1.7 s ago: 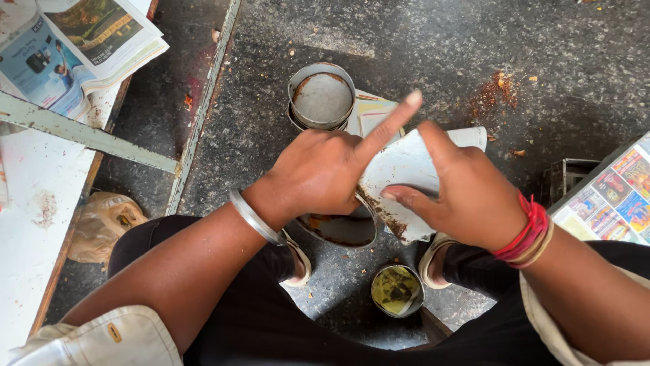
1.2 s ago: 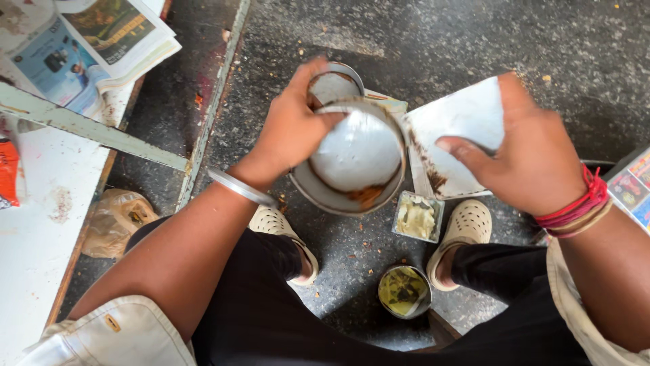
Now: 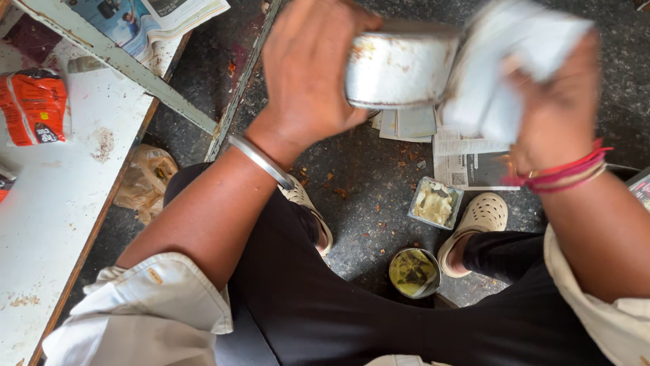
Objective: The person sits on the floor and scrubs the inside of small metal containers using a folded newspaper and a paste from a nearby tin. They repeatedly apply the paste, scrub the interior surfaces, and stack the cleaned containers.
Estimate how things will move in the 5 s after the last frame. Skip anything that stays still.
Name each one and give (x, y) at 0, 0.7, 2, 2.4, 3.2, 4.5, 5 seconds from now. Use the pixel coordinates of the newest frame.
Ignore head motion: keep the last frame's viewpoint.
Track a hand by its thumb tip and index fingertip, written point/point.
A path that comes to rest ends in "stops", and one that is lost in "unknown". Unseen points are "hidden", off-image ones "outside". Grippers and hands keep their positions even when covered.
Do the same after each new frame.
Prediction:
round metal cake tin: (401, 66) (370, 44) hidden (402, 88) (401, 54) (409, 50) (406, 53)
flat metal scraper: (510, 69) (483, 66) (361, 204) stops
left hand: (374, 69)/(365, 23) (338, 42)/(322, 4) unknown
right hand: (504, 63)/(549, 12) (491, 65)/(511, 35) (409, 228)/(412, 204) (448, 145)/(443, 150) (378, 78)/(397, 70) (337, 107)/(383, 59) (342, 104)/(387, 68)

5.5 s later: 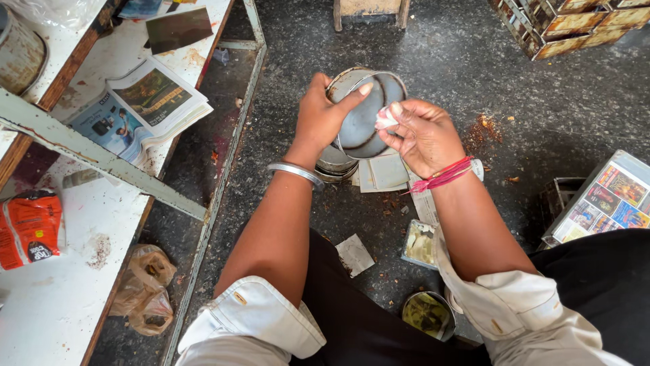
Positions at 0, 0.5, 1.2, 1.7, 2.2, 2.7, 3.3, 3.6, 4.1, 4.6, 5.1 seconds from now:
round metal cake tin: (366, 114) (367, 115) (366, 115) (374, 113) (369, 145) (404, 140) (413, 116) (417, 93) (402, 119) (417, 85) (412, 118)
left hand: (366, 89)/(337, 91) (369, 94)/(339, 91) (363, 91)/(336, 88) (365, 98)/(344, 93) (376, 143)/(356, 119) (392, 129)/(386, 98) (404, 113)/(392, 95) (419, 94)/(396, 72) (406, 107)/(378, 95) (406, 102)/(387, 80) (405, 123)/(398, 92)
right hand: (399, 107)/(395, 112) (419, 91)/(426, 114) (388, 121)/(393, 118) (328, 163)/(334, 135) (366, 193)/(365, 174) (402, 194)/(383, 175) (404, 184)/(402, 166) (397, 154)/(392, 122) (383, 182)/(377, 157) (396, 154)/(386, 140) (385, 180)/(380, 148)

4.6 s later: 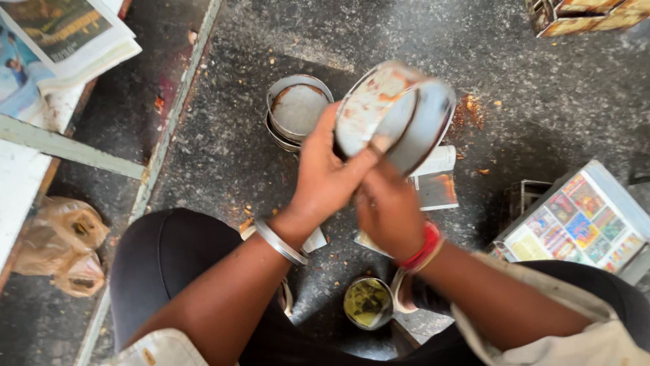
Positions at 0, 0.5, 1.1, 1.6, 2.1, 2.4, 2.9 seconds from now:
round metal cake tin: (396, 118) (383, 156) (368, 145) (348, 169) (380, 151) (333, 155) (328, 103)
square tin of white paste: (367, 240) (367, 240) (367, 240) (367, 240) (367, 240) (367, 240) (379, 212)
left hand: (378, 140)/(360, 99) (374, 162)/(373, 115) (366, 150)/(355, 110) (352, 147)/(334, 124) (379, 142)/(363, 116) (342, 173)/(325, 140) (337, 95)/(308, 60)
right hand: (357, 193)/(348, 173) (339, 224)/(340, 180) (341, 230)/(335, 190) (342, 241)/(323, 210) (350, 208)/(351, 201) (374, 236)/(372, 226) (395, 223)/(400, 218)

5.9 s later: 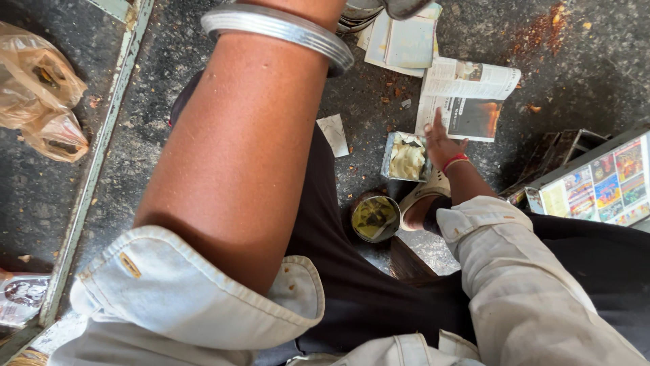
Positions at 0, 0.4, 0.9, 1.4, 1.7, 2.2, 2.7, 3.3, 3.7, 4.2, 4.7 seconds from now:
round metal cake tin: hidden hidden hidden outside outside outside outside outside outside outside (549, 58)
pale paper liner sheet: (408, 43) (408, 43) (408, 43) (408, 43) (408, 43) (408, 43) (420, 58) (409, 64) (407, 77) (431, 55) outside
right hand: (428, 126)/(441, 109) (444, 143)/(450, 123) (401, 148)/(419, 128) (397, 118)/(411, 101) (387, 121)/(393, 104) (426, 94)/(430, 70) (438, 83)/(431, 69) (426, 75)/(430, 67) (430, 71)/(431, 67) (449, 53)/(460, 46) outside

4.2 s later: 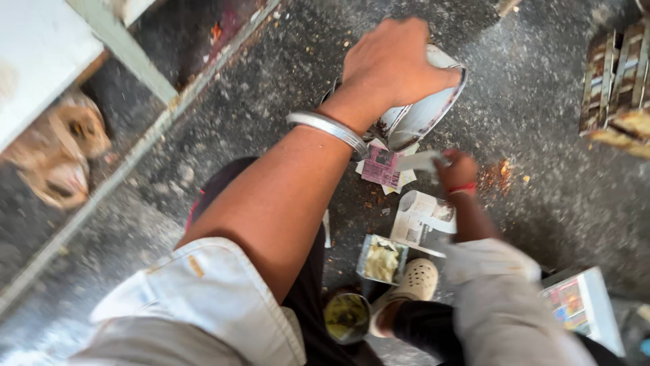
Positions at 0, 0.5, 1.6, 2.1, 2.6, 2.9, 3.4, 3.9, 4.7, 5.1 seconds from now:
round metal cake tin: (427, 104) (506, 187) (553, 200) (547, 210) (546, 224) (541, 225) (542, 225) (543, 225) (545, 220) (556, 219)
pale paper liner sheet: (420, 161) outside outside outside (610, 249) (595, 248) (598, 250) (591, 249) (601, 246) (594, 242)
left hand: (447, 80)/(416, 45) (519, 159)/(494, 129) (550, 170)/(526, 153) (551, 182)/(526, 156) (551, 199)/(533, 166) (547, 197)/(529, 166) (551, 202)/(530, 166) (554, 203)/(531, 165) (559, 210)/(541, 162) (561, 219)/(558, 167)
right hand: (435, 161)/(444, 157) (630, 224)/(649, 214) (531, 247)/(538, 215) (553, 242)/(569, 212) (511, 242)/(541, 206) (510, 248)/(535, 202) (505, 251)/(539, 203) (514, 252)/(538, 203) (540, 254)/(534, 248) (518, 247)/(522, 256)

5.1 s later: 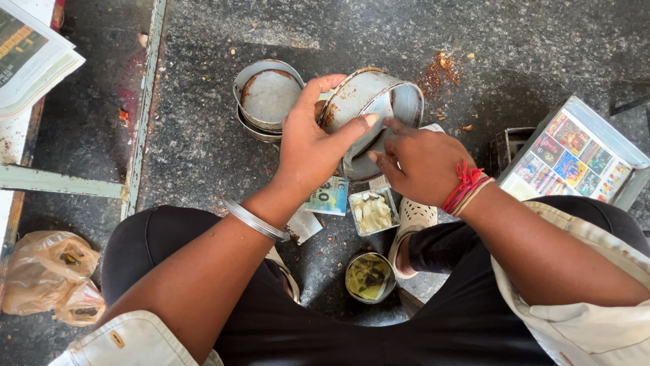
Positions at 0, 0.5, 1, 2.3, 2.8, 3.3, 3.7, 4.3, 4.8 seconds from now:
round metal cake tin: (372, 122) (374, 126) (377, 139) (384, 152) (381, 158) (380, 161) (379, 161) (381, 148) (363, 143)
pale paper liner sheet: (370, 130) (370, 134) (367, 145) (379, 141) (375, 146) (373, 150) (370, 155) (371, 148) (353, 137)
left hand: (371, 120)/(347, 79) (367, 121)/(347, 84) (363, 121)/(354, 94) (361, 122)/(360, 91) (362, 120)/(358, 95) (368, 125)/(359, 84) (371, 134)/(360, 78) (377, 135)/(350, 69) (340, 108)/(328, 50)
right hand: (377, 158)/(395, 162) (370, 153)/(398, 163) (363, 149)/(381, 146) (346, 211)/(370, 197) (347, 217)/(369, 189) (352, 224)/(383, 209) (352, 225)/(380, 215) (362, 176)/(366, 197) (406, 146)/(402, 106)

